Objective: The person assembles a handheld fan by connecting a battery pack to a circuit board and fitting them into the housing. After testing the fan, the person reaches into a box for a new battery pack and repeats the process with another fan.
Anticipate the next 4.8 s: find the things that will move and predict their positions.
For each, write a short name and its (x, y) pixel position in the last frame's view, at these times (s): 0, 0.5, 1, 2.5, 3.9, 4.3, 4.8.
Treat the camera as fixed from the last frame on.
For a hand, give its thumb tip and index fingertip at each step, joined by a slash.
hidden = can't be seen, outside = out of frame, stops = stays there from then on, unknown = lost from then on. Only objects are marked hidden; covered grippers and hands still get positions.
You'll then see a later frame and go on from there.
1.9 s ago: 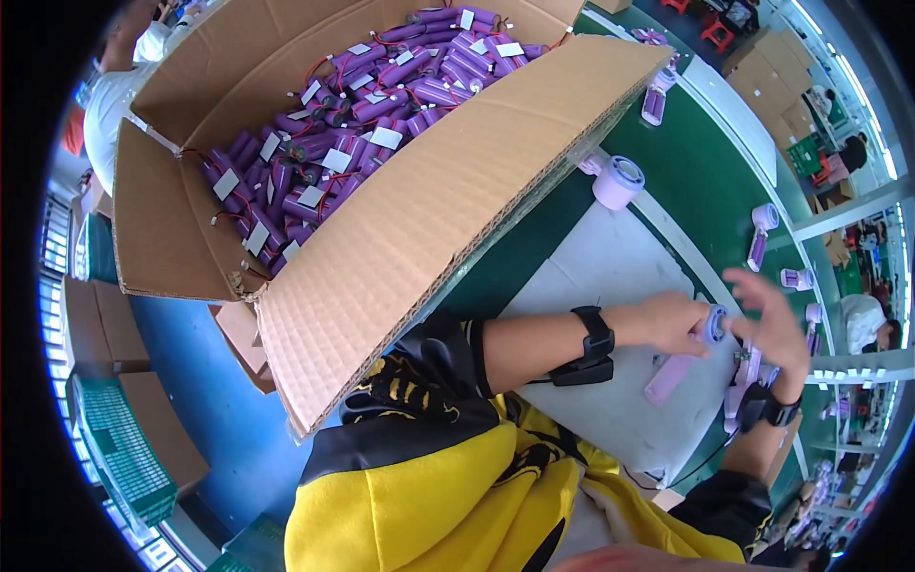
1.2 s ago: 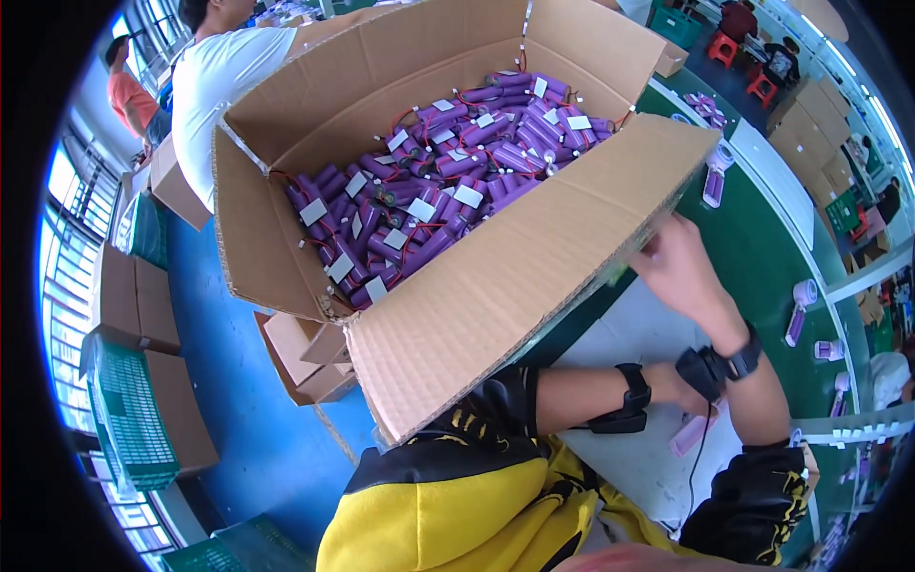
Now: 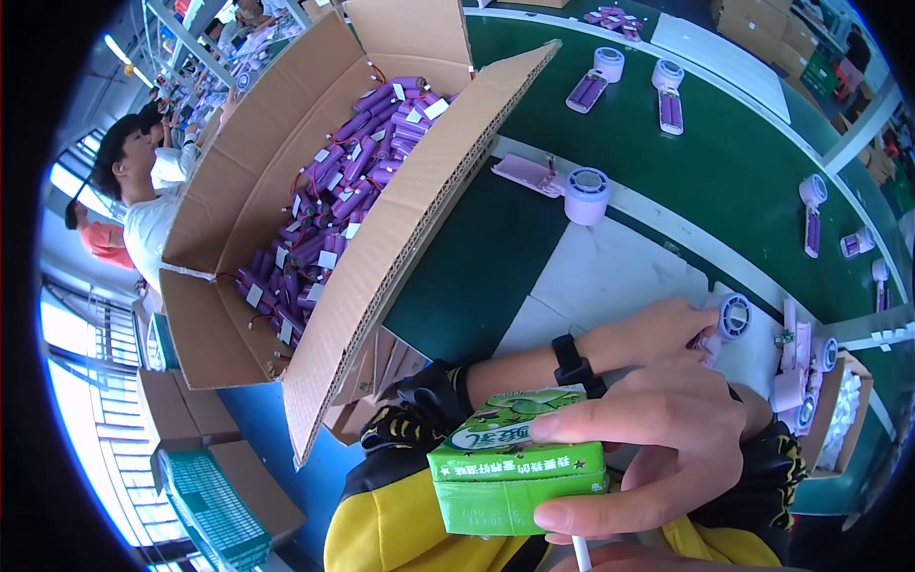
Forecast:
lilac handheld fan housing: (723, 326) (724, 327) (727, 327) (707, 374) (728, 365) (709, 374) (700, 378)
left hand: (703, 358)/(704, 335) (703, 358)/(704, 335) (703, 359)/(706, 335) (726, 348)/(723, 334) (727, 361)/(751, 321) (711, 357)/(735, 314) (714, 357)/(735, 324)
right hand: (548, 526)/(536, 535) (541, 528)/(530, 532) (543, 532)/(528, 533) (544, 189)/(545, 172) (418, 238)/(424, 184) (415, 231)/(425, 198) (415, 241)/(415, 208)

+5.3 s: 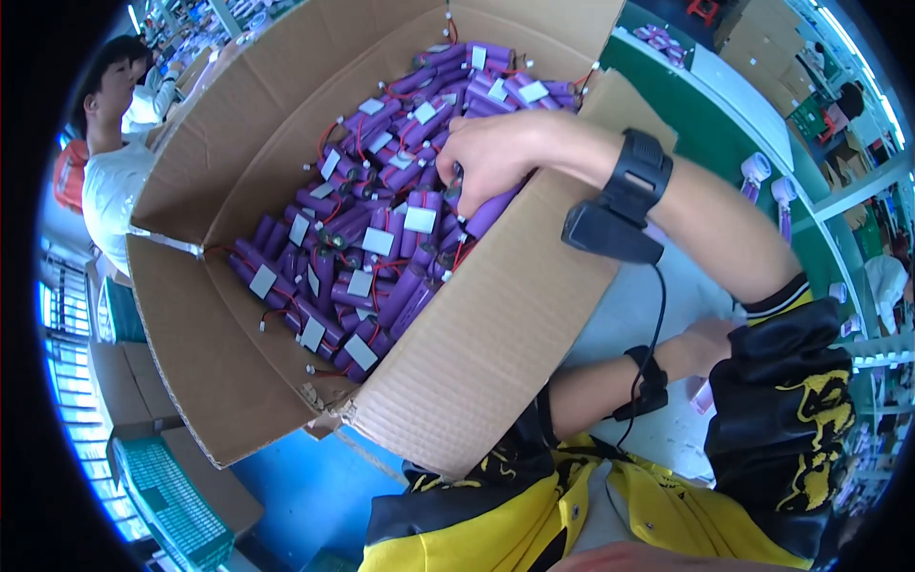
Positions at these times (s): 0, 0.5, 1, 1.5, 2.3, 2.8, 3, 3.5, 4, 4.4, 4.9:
lilac handheld fan housing: (701, 386) (717, 379) (722, 380) (717, 379) (711, 382) (691, 387) (694, 367) (718, 348) stops
purple battery pack with red wire: hidden hidden hidden (471, 99) (702, 276) (670, 238) (770, 294) (755, 370) (768, 368) (759, 370) (730, 394)
bunch of purple battery packs: (479, 200) (480, 190) (494, 180) (481, 133) (679, 306) (568, 264) stops
left hand: (718, 353)/(732, 322) (719, 366)/(735, 338) (720, 370)/(731, 362) (727, 367)/(735, 353) (717, 367)/(732, 347) (697, 371)/(706, 351) (690, 368)/(701, 348) (695, 363)/(703, 348) (684, 359)/(707, 356) (682, 364)/(705, 361) (693, 370)/(705, 357)
right hand: (469, 219)/(447, 185) (474, 211)/(450, 179) (482, 195)/(474, 160) (457, 119)/(471, 95) (673, 325)/(679, 281) (651, 258)/(636, 215) (751, 316)/(773, 249) (749, 354)/(756, 349) (780, 367)/(785, 351) (742, 369)/(775, 352) (713, 377)/(737, 371)

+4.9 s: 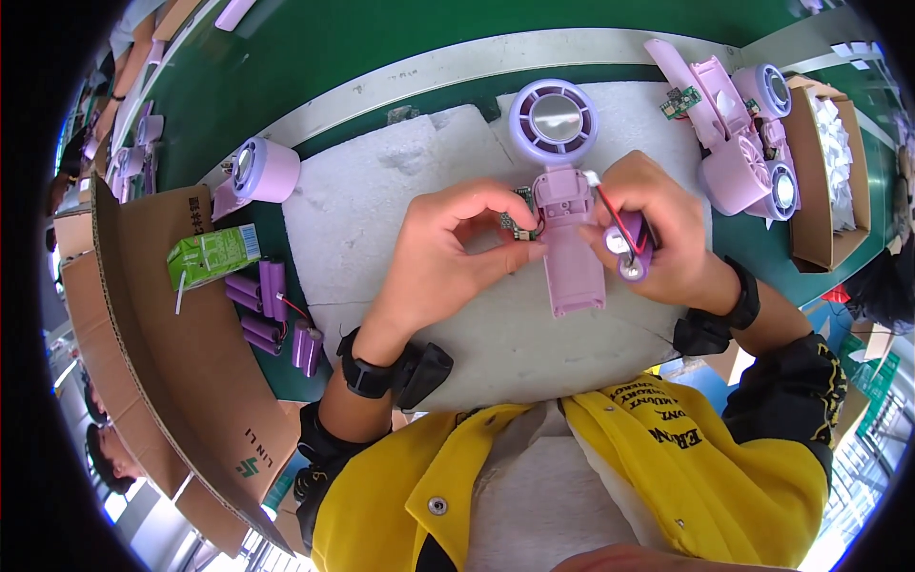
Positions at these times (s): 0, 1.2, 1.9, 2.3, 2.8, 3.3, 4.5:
purple battery pack with red wire: (631, 245) (592, 268) (622, 275) (593, 260) (612, 236) hidden hidden
small green circuit board: (520, 225) (539, 231) (524, 234) (530, 241) (524, 232) (522, 227) (538, 233)
left hand: (532, 250)/(533, 224) (546, 249)/(547, 229) (531, 256)/(542, 237) (546, 256)/(554, 238) (537, 253)/(551, 234) (526, 256)/(549, 215) (529, 253)/(553, 219)
right hand: (586, 228)/(610, 206) (567, 249)/(573, 236) (571, 301)/(584, 253) (564, 281)/(576, 250) (567, 257)/(564, 240) stops

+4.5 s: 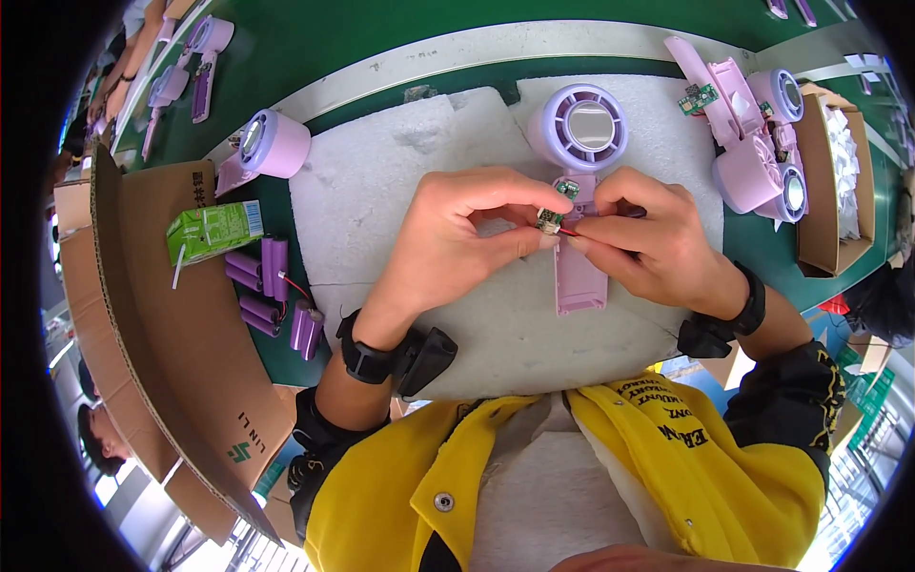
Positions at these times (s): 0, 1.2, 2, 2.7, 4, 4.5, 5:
purple battery pack with red wire: hidden (620, 244) (620, 251) (612, 266) (615, 270) (615, 270) (619, 262)
small green circuit board: (550, 220) (584, 217) (584, 210) (575, 211) (576, 218) (575, 218) (585, 210)
left hand: (540, 240)/(568, 205) (542, 238)/(569, 208) (548, 232)/(566, 202) (556, 237)/(572, 192) (553, 244)/(576, 198) (555, 239)/(573, 200) (562, 225)/(578, 200)
right hand: (581, 243)/(578, 228) (581, 233)/(582, 195) (582, 228)/(580, 193) (590, 225)/(598, 203) (595, 233)/(599, 212) (596, 233)/(595, 209) (595, 225)/(602, 203)

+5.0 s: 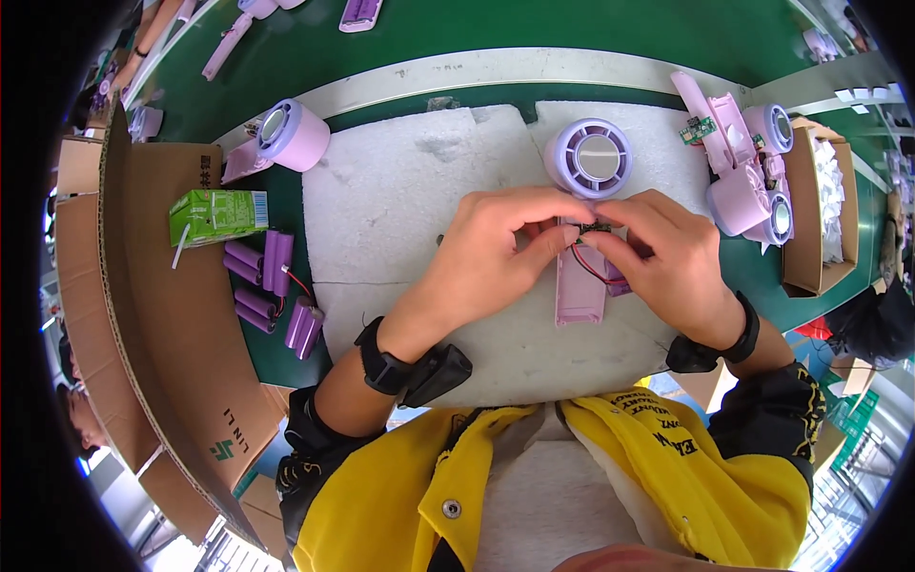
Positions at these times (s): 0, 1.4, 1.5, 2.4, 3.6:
lilac handheld fan housing: (585, 209) (568, 194) (571, 195) stops
purple battery pack with red wire: (619, 275) (615, 215) (614, 214) (615, 211) (618, 220)
small green circuit board: (588, 226) (567, 213) (569, 213) (571, 225) (574, 218)
left hand: (565, 239)/(582, 216) (547, 233)/(578, 201) (549, 235)/(580, 203) (555, 244)/(585, 214) (563, 230)/(589, 205)
right hand: (595, 241)/(603, 220) (641, 240)/(640, 229) (642, 239)/(641, 229) (649, 250)/(647, 239) (840, 191)/(844, 182)

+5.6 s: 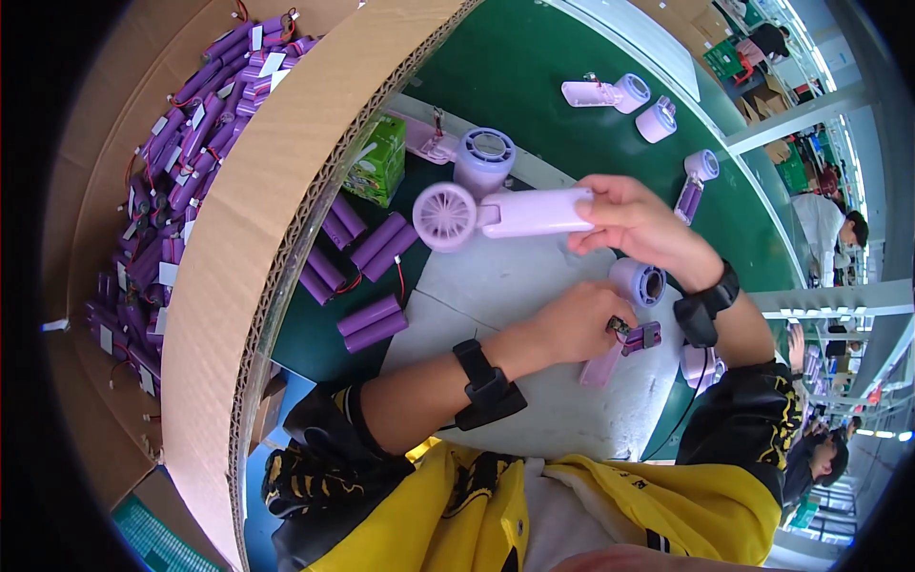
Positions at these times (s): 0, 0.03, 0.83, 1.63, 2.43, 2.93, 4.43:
lilac handheld fan housing: (623, 312) (623, 312) (621, 310) (615, 313) (603, 308) stops
purple battery pack with red wire: (642, 337) (642, 337) (642, 337) (642, 337) (623, 340) (641, 370) (577, 367)
small green circuit board: (618, 326) (617, 326) (616, 325) (608, 324) (598, 323) (599, 321) (605, 320)
lilac handheld fan housing: (500, 214) (495, 210) (483, 197) stops
lilac handheld fan housing: (606, 94) (606, 94) (614, 111) (573, 191) stops
left hand: (605, 332)/(629, 323) (605, 332)/(629, 323) (603, 332)/(627, 322) (594, 332)/(619, 322) (580, 331)/(611, 318) stops
right hand: (582, 198)/(563, 195) (577, 201)/(559, 200) (622, 129)/(615, 114) (616, 234)/(611, 244) (612, 362)/(619, 330) (646, 414)/(620, 335) (565, 399)/(595, 343)

